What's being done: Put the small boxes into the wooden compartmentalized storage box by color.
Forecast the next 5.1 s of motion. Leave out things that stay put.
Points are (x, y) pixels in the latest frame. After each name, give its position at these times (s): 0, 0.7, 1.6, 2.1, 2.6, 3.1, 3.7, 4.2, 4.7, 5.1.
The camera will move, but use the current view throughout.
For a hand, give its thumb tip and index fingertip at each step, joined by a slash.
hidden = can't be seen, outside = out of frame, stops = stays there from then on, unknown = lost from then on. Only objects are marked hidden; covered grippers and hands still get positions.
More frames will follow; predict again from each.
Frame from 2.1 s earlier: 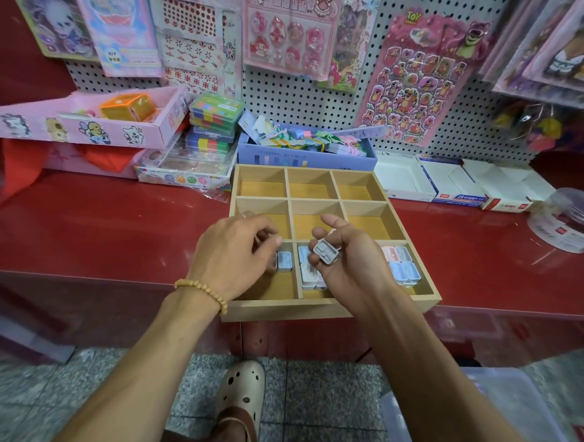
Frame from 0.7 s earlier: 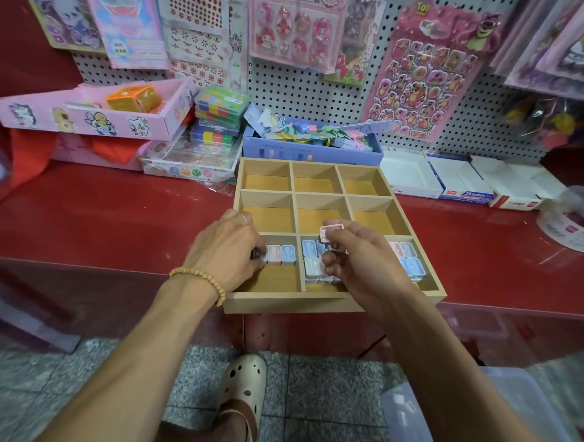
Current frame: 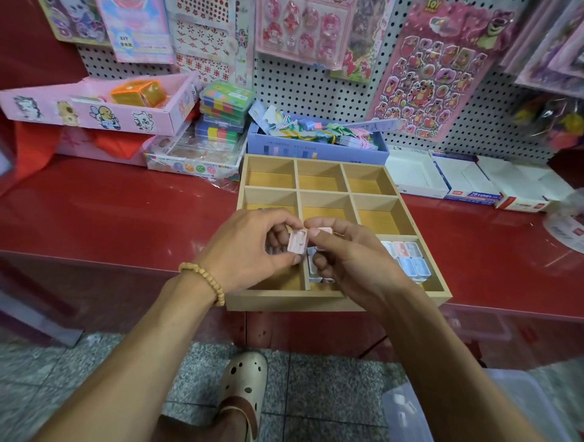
small pink box: (297, 242) (247, 253) (254, 246) hidden hidden hidden hidden (255, 255) (255, 255) hidden
small pink box: (324, 231) (329, 231) (321, 235) (307, 249) (311, 250) (291, 259) (293, 269) (304, 277) (319, 288) hidden
left hand: (300, 258)/(306, 234) (250, 257)/(255, 244) (280, 252)/(274, 235) (321, 263)/(315, 243) (313, 266)/(316, 236) (298, 266)/(296, 256) (298, 278)/(295, 260) (362, 287)/(367, 279) outside/(515, 422) (491, 428)/(476, 411)
right hand: (305, 230)/(302, 227) (323, 229)/(318, 230) (315, 231)/(314, 233) (307, 236)/(307, 245) (314, 242)/(308, 247) (371, 242)/(362, 240) (379, 242)/(370, 237) (434, 247)/(425, 239) outside outside

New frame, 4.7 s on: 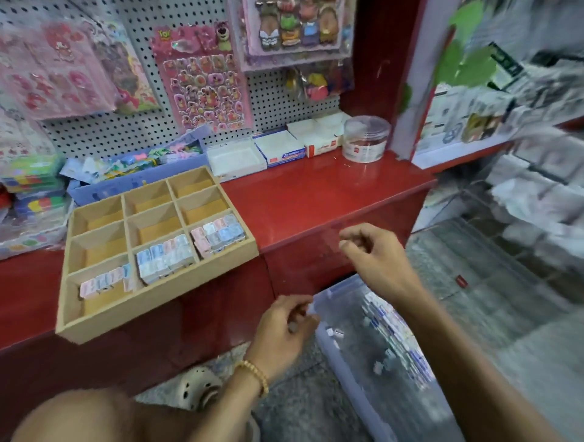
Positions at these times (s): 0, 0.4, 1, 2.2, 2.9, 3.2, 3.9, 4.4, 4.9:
small pale blue box: hidden hidden hidden hidden hidden hidden (370, 322) (365, 283) (348, 239)
small white box: hidden hidden hidden hidden hidden hidden (386, 320) (388, 282) (363, 256)
small white box: hidden hidden hidden hidden hidden hidden (378, 309) (382, 269) (359, 236)
small pale blue box: hidden hidden hidden hidden hidden hidden (383, 327) (383, 288) (364, 262)
small white box: hidden hidden hidden hidden hidden hidden (392, 334) (395, 297) (376, 273)
left hand: (317, 313)/(317, 300) (355, 315)/(349, 310) (353, 329)/(347, 323) (350, 332)/(344, 325) (350, 331)/(344, 326) (350, 332)/(344, 326) (359, 325)/(349, 325) (363, 289)/(360, 290) (353, 249)/(348, 245)
right hand: (340, 243)/(336, 240) (397, 312)/(394, 314) (369, 379)/(378, 365) (342, 371)/(335, 344) (350, 363)/(343, 352) (351, 368)/(347, 357) (382, 309)/(378, 313) (381, 268)/(380, 272) (352, 244)/(363, 243)

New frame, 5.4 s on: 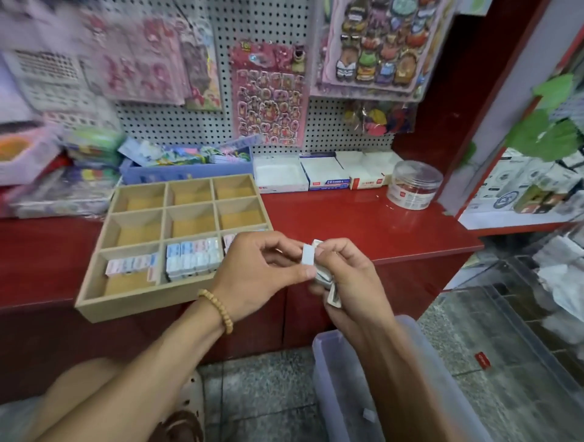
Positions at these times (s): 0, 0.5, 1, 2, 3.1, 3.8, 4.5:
small pale blue box: (308, 254) (135, 257) (137, 275) stops
small white box: (323, 273) (216, 237) (190, 234) (141, 224) (117, 278) stops
small white box: (318, 244) (216, 223) (191, 223) hidden (167, 222) (129, 238) (127, 239)
small pale blue box: (307, 282) (220, 250) (197, 247) hidden (177, 240) (146, 258) (152, 249)
small white box: (334, 296) (236, 261) (213, 256) (176, 249) (191, 253) (166, 266) (170, 257)
left hand: (311, 274)/(299, 261) (151, 266)/(145, 243) (151, 280)/(152, 256) (158, 229)/(147, 218) (136, 286)/(139, 260) (120, 233)/(127, 227) (135, 253)/(131, 221)
right hand: (311, 252)/(322, 255) (210, 228)/(218, 227) (188, 224)/(192, 225) (147, 215)/(151, 215) (170, 220)/(166, 220) (133, 235)/(130, 236) (134, 228)/(129, 234)

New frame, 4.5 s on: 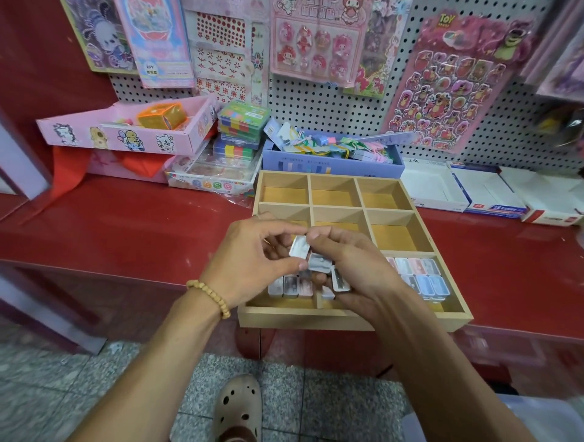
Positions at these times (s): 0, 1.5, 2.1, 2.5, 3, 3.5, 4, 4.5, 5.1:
small pale blue box: (319, 263) (338, 261) (365, 256) (338, 241) (316, 239) (301, 266) (306, 263) stops
small pink box: hidden (337, 251) hidden hidden hidden (366, 247) (366, 239) (333, 246) (295, 260)
small white box: (339, 279) (355, 277) (381, 277) (380, 276) (379, 276) (377, 275) hidden hidden hidden
left hand: (307, 266)/(312, 229) (319, 271)/(329, 246) (355, 263)/(369, 250) (324, 248)/(343, 232) (327, 252)/(327, 222) (304, 274)/(313, 252) (311, 264)/(313, 248) (342, 265)/(337, 240) (305, 273)/(302, 244)
right hand: (305, 235)/(296, 239) (332, 241)/(325, 237) (361, 240)/(353, 240) (346, 230)/(350, 247) (321, 238)/(325, 249) (364, 249)/(350, 228) (360, 236)/(356, 229) (331, 241)/(336, 244) (326, 246)/(324, 251)

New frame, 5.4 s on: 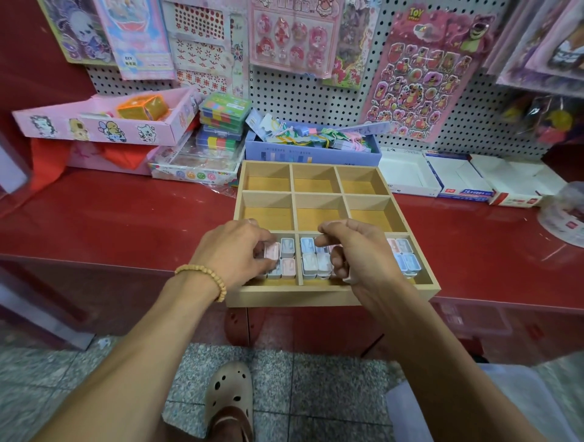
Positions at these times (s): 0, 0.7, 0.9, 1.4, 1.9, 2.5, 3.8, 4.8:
small white box: hidden (346, 268) (348, 272) (364, 255) (322, 255) (261, 245) (297, 285) hidden
left hand: (282, 258)/(281, 236) (314, 247)/(315, 230) (353, 288)/(344, 271) (366, 273)/(357, 242) (326, 270)/(329, 243) (268, 249)/(270, 226) (496, 395)/(498, 385) (473, 428)/(458, 410)
right hand: (323, 227)/(319, 230) (326, 226)/(321, 229) (327, 234)/(312, 237) (352, 235)/(351, 250) (308, 249)/(316, 263) (358, 219)/(346, 217) outside outside

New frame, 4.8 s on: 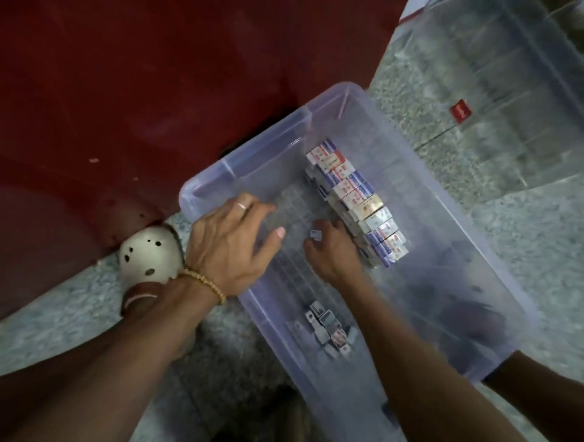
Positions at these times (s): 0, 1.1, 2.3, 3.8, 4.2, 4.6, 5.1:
handful of small pastel boxes: (329, 330) (298, 305) (282, 259) (305, 229) (306, 230) (335, 240) hidden
left hand: (279, 224)/(269, 209) (276, 222)/(266, 209) (273, 223)/(265, 211) (267, 225)/(264, 216) (268, 226)/(264, 218) (295, 223)/(284, 203) (338, 235)/(306, 179)
right hand: (309, 240)/(314, 225) (312, 308)/(309, 278) (291, 272)/(301, 242) (298, 235)/(302, 230) (298, 226)/(300, 232) (311, 197)/(308, 209) (319, 131)/(297, 148)

